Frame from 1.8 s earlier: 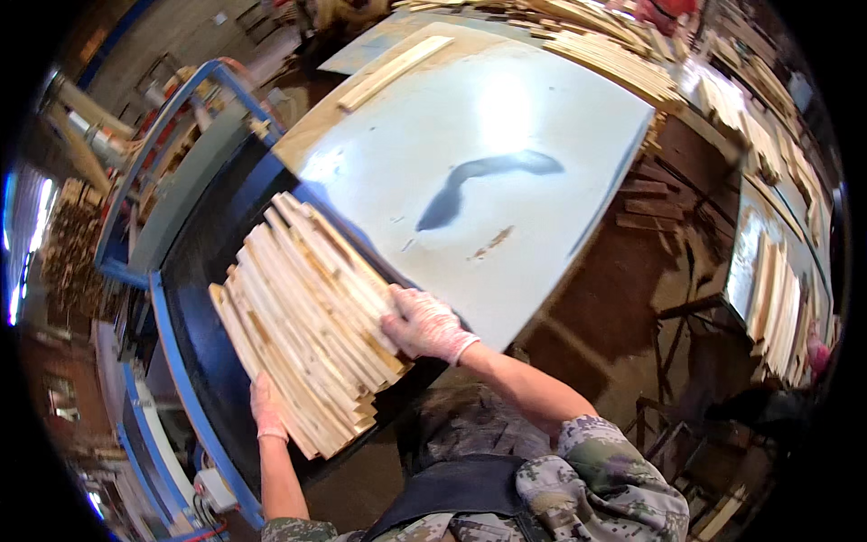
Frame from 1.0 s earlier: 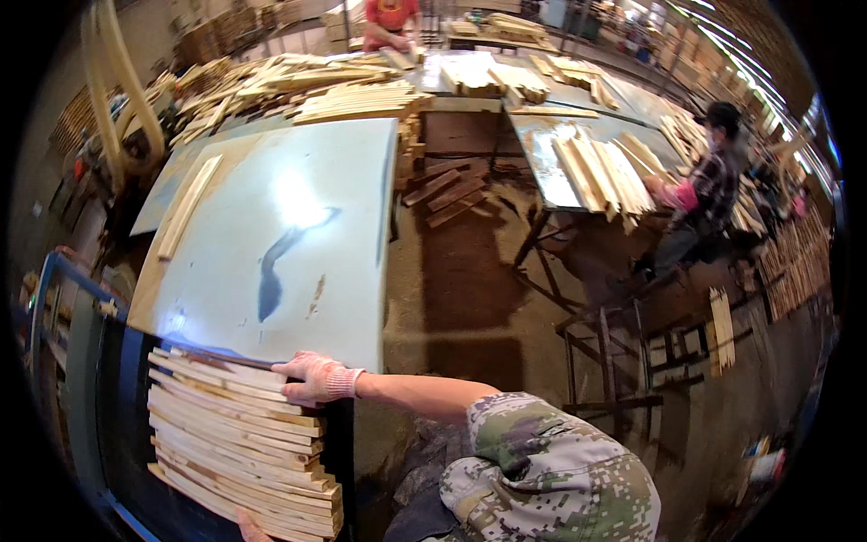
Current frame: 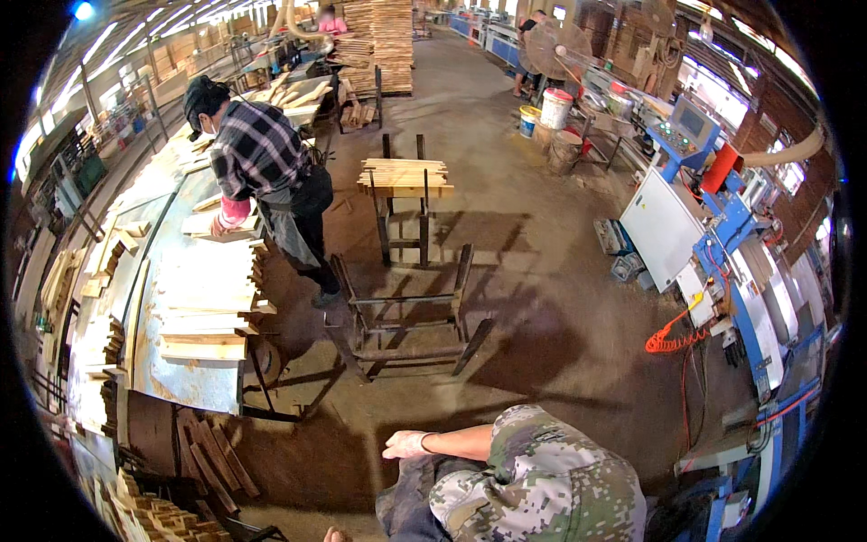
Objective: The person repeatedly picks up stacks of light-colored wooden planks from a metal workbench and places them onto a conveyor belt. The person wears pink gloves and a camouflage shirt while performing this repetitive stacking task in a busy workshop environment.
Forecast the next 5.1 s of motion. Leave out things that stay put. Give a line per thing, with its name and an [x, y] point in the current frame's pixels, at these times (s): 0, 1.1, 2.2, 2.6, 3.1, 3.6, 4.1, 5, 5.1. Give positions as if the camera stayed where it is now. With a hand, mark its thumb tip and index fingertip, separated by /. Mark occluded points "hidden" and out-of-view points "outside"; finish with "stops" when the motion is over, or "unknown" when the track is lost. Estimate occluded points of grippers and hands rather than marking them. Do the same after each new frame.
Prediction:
bundle of light wooden planks: [95, 402] [95, 402] [95, 402] [92, 404] [93, 399] [105, 409] [94, 401] [80, 425] [80, 434]
left hand: [334, 528]/[337, 521] [207, 518]/[211, 515] [114, 456]/[122, 464] [105, 430]/[112, 438] [105, 431]/[113, 441] [108, 434]/[116, 445] [114, 440]/[117, 453] [82, 435]/[88, 454] [83, 443]/[89, 464]
right hand: [388, 459]/[394, 453] [280, 477]/[295, 478] [133, 405]/[134, 393] [130, 375]/[135, 369] [122, 387]/[125, 380] [112, 368]/[116, 355] [101, 369]/[111, 361] [89, 387]/[96, 393] [83, 394]/[90, 399]

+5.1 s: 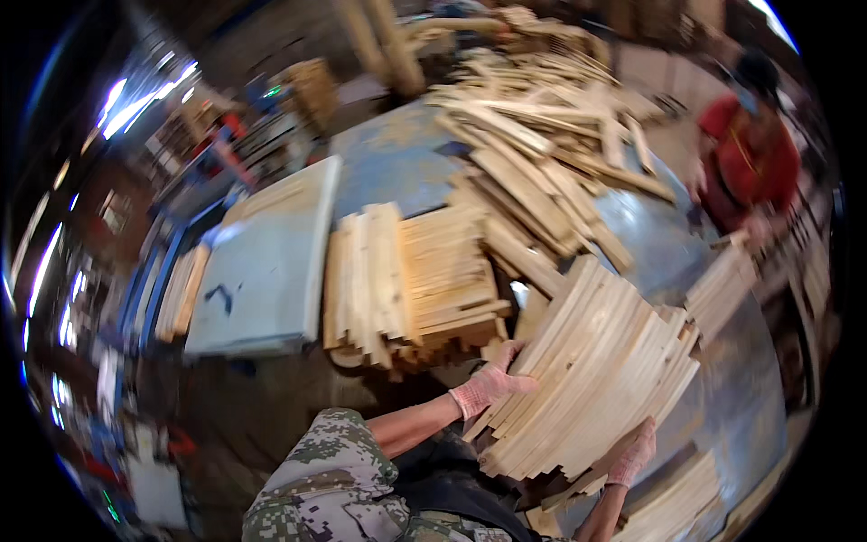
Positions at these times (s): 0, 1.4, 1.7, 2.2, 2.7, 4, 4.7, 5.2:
bundle of light wooden planks: [589, 373] [116, 349] [98, 359] [102, 339] [124, 302] [149, 303] stops
left hand: [534, 385]/[530, 341] [127, 394]/[125, 391] [111, 411]/[113, 413] [103, 382]/[104, 382] [118, 310]/[126, 310] [145, 299]/[153, 303] [150, 302]/[151, 305] [148, 307]/[147, 297]
right hand: [653, 423]/[646, 418] [155, 320]/[163, 320] [131, 352]/[139, 348] [123, 332]/[131, 330] [145, 301]/[154, 302] [160, 302]/[174, 297] [157, 301]/[170, 295] [155, 298]/[165, 294]

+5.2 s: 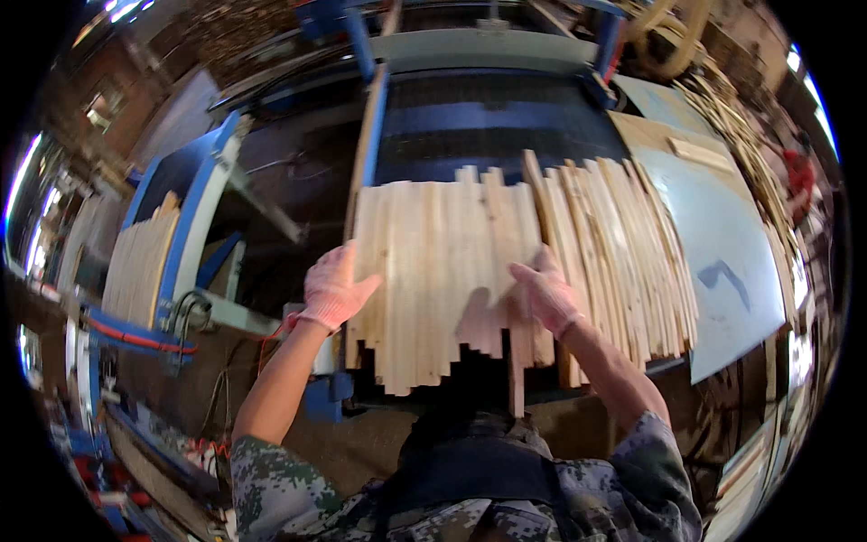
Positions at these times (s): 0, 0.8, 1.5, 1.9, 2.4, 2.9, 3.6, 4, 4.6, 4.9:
bundle of light wooden planks: [444, 282] [525, 293] [479, 270] [481, 270] [492, 265] hidden hidden hidden hidden hidden
left hand: [376, 280]/[353, 245] [523, 283]/[529, 258] [496, 284]/[491, 260] [512, 289]/[504, 264] [517, 277]/[513, 259] [713, 311]/[710, 287] [732, 434]/[728, 433] [720, 470]/[718, 469] [710, 478]/[700, 480] [717, 483]/[711, 481]
right hand: [512, 265]/[528, 250] [572, 380]/[579, 334] [679, 395]/[667, 367] [685, 384]/[672, 362] [703, 363]/[690, 344] [722, 424]/[715, 411] [680, 501]/[672, 501] [681, 533]/[679, 536] outside outside

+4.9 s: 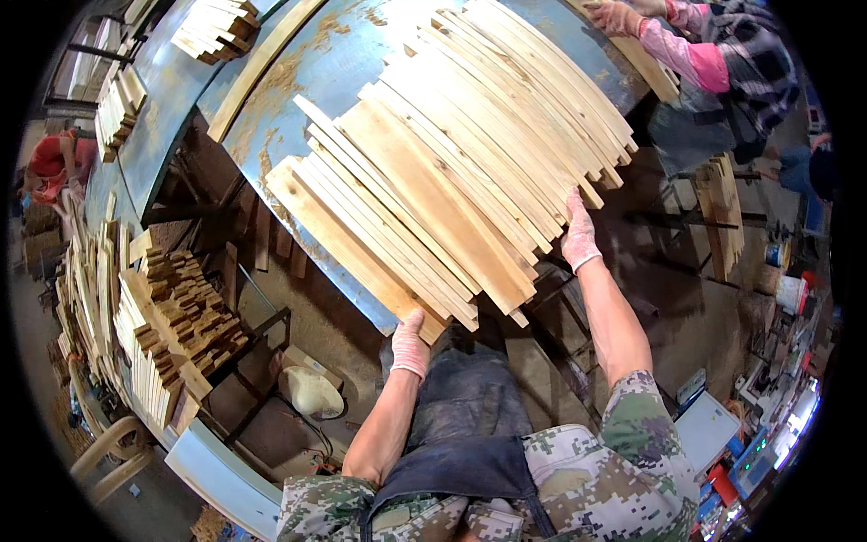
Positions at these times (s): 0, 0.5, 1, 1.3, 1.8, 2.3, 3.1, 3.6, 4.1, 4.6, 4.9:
bundle of light wooden planks: [417, 203] [397, 213] [391, 219] [382, 237] [351, 266] [259, 376] [286, 502] [274, 508] [269, 509] [270, 504] [269, 499]
wide tan wooden plank: [436, 203] [405, 223] [395, 226] [387, 247] [370, 274] [272, 379] [290, 512] [277, 525] outside outside outside
left hand: [417, 309]/[418, 301] [365, 303]/[364, 307] [302, 255]/[329, 239] [316, 274]/[330, 258] [319, 315]/[317, 293] [269, 456]/[255, 426] outside/[313, 529] [297, 538]/outside [274, 529]/[271, 536] outside/[276, 536] outside
right hand: [573, 190]/[564, 188] [546, 243]/[533, 238] [512, 163]/[507, 150] [485, 193]/[471, 195] [450, 206]/[436, 214] [290, 286]/[290, 292] [233, 474]/[238, 472] [226, 496]/[230, 478] stops

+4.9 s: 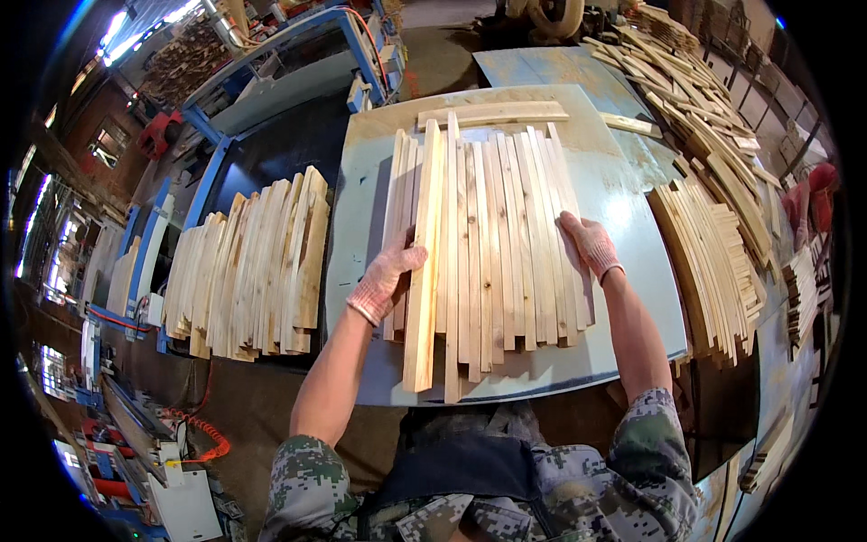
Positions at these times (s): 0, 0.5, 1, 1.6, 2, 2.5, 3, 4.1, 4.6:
wide tan wooden plank: [425, 257] [366, 262] [361, 268] [285, 253] [218, 260] [214, 271] stops
left hand: [425, 250]/[427, 228] [348, 264]/[363, 253] [340, 265]/[346, 264] [266, 259]/[278, 249] [207, 265]/[210, 247] [214, 273]/[223, 261] [211, 267]/[226, 264] [161, 317]/[147, 301] [147, 296]/[140, 290]
right hand: [566, 215]/[568, 232] [587, 219]/[580, 230] [588, 219]/[588, 234] [439, 222]/[443, 201] [221, 328]/[238, 311] [203, 312]/[224, 298] [199, 317]/[222, 292] [244, 320]/[268, 304] [256, 347]/[284, 327]

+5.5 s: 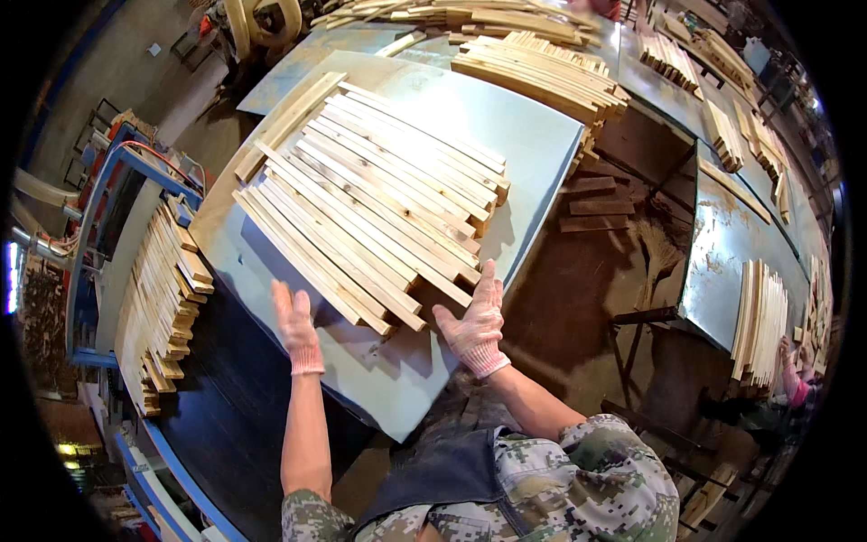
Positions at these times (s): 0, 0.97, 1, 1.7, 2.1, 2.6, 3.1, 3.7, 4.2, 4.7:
bundle of light wooden planks: [379, 203] [380, 205] [373, 205] [354, 258] [282, 367] [227, 449] [219, 457] [215, 440] [200, 453] hidden
left hand: [298, 295]/[276, 283] [321, 274]/[303, 270] [321, 273]/[302, 269] [299, 303]/[272, 290] [252, 418]/[232, 401] [215, 477]/[196, 473] [209, 488]/[196, 487] [199, 476]/[185, 473] [204, 459]/[194, 439] [382, 454]/[390, 428]
right hand: [439, 311]/[493, 263] [415, 103]/[438, 115] [414, 103]/[436, 116] [403, 148]/[428, 163] [308, 280]/[340, 284] [224, 414]/[241, 405] [210, 445]/[227, 432] [257, 490]/[253, 467] [357, 487]/[355, 466] [507, 461]/[513, 454]

